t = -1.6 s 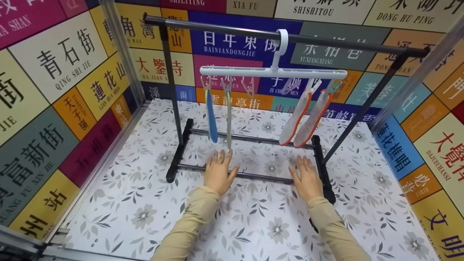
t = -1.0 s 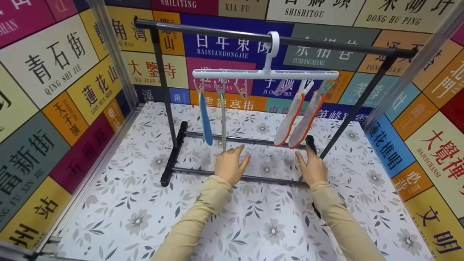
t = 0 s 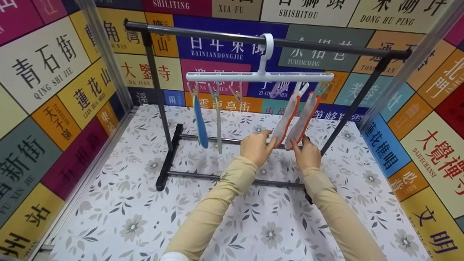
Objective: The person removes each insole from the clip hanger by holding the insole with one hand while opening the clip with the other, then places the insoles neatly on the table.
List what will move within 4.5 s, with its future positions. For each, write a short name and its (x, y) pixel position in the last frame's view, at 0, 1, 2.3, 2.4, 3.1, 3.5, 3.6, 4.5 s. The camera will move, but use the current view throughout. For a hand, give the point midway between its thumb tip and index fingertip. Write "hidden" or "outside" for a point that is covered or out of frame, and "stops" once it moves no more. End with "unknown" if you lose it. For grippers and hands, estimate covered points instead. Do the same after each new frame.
red patterned insole: (302, 122) (307, 135) (303, 155) (303, 156) (314, 160) (321, 165) (325, 167) (340, 186)
left hand: (278, 131) (310, 125) (321, 116) (321, 115) (320, 119) (316, 119) (315, 121) (294, 126)
right hand: (300, 135) (300, 153) (300, 167) (301, 169) (316, 179) (333, 183) (336, 185) (354, 195)

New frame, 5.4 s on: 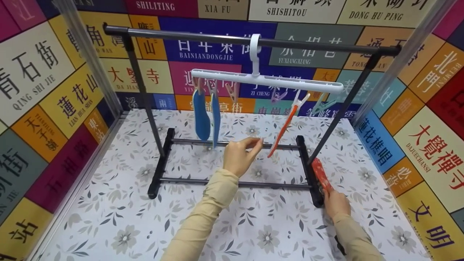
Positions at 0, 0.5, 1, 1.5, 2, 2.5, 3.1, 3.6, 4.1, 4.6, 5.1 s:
red patterned insole: (283, 130) (283, 130) (283, 130) (283, 130) (283, 130) (283, 130) (287, 131) (281, 146) (281, 148) (284, 149) (300, 153)
left hand: (266, 136) (264, 138) (263, 138) (261, 137) (261, 129) (272, 117) (295, 100) (305, 99) (304, 105) (297, 108) (300, 107)
right hand: (329, 189) (327, 183) (326, 178) (310, 171) (285, 160) (282, 146) (284, 139) (281, 145) (281, 150) (284, 158) (296, 172)

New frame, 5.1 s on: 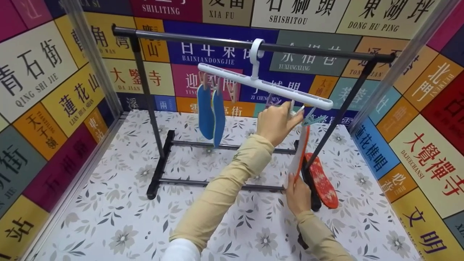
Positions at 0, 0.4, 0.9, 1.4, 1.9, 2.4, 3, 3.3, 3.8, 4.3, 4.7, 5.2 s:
red patterned insole: (300, 156) (310, 158) (323, 161) (328, 169) (333, 183) (330, 177) (326, 172) (320, 174) (320, 175) (319, 174) (322, 177) (321, 180)
white clip hanger: (255, 83) (259, 83) (268, 83) stops
left hand: (300, 112) (294, 115) (274, 127) (263, 136) (259, 143) (253, 147) (244, 150) (242, 152) (240, 154) (236, 157) (226, 154) (215, 144)
right hand: (294, 176) (310, 180) (326, 186) (334, 189) (349, 195) (342, 181) (336, 170) (327, 177) (324, 179) (324, 177) (311, 176) (286, 167)

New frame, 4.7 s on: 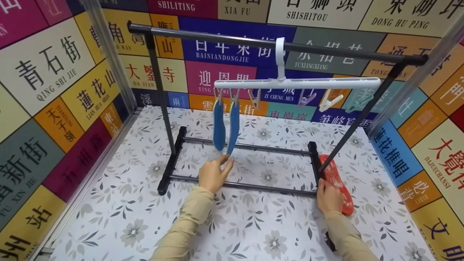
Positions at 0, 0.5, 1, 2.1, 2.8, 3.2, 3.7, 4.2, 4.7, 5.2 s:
blue insole: (233, 128) (233, 128) (233, 128) (233, 128) (233, 128) (233, 121) (231, 124) (230, 135) (233, 140) (242, 147)
left hand: (237, 154) (226, 143) (222, 133) (222, 110) (226, 102) (228, 101) (237, 101) (243, 104) stops
right hand: (325, 180) (298, 169) (276, 161) (244, 148) (242, 140) (244, 137) (243, 144) (242, 151) (246, 153) (259, 159)

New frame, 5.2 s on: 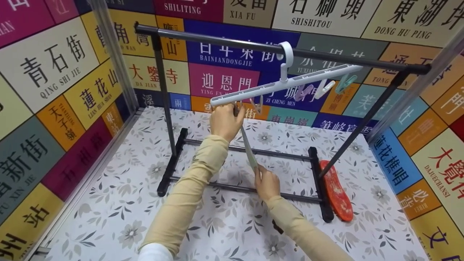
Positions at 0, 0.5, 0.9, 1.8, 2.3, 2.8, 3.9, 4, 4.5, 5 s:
blue insole: (249, 151) (279, 163) (297, 171) (348, 192) (372, 197) (364, 200) (355, 189) (356, 189) (354, 192) (354, 192)
left hand: (244, 107) (243, 107) (242, 108) (235, 125) (231, 140) (232, 147) (228, 148) (227, 148) (218, 146) (221, 146)
right hand: (260, 163) (296, 183) (318, 189) (372, 212) (393, 220) (372, 219) (358, 201) (356, 196) (320, 176) (284, 165)

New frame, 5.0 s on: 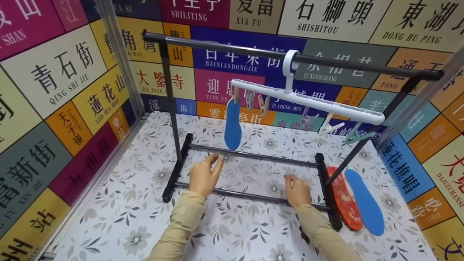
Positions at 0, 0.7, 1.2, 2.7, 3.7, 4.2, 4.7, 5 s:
blue insole: (233, 125) (233, 125) (233, 125) (224, 135) (228, 158) (231, 165) (241, 164) (251, 163)
left hand: (226, 152) (222, 152) (214, 151) (215, 139) (232, 123) stops
right hand: (290, 172) (249, 151) (239, 136) (228, 144) (233, 160) (237, 162) (253, 168) (268, 171)

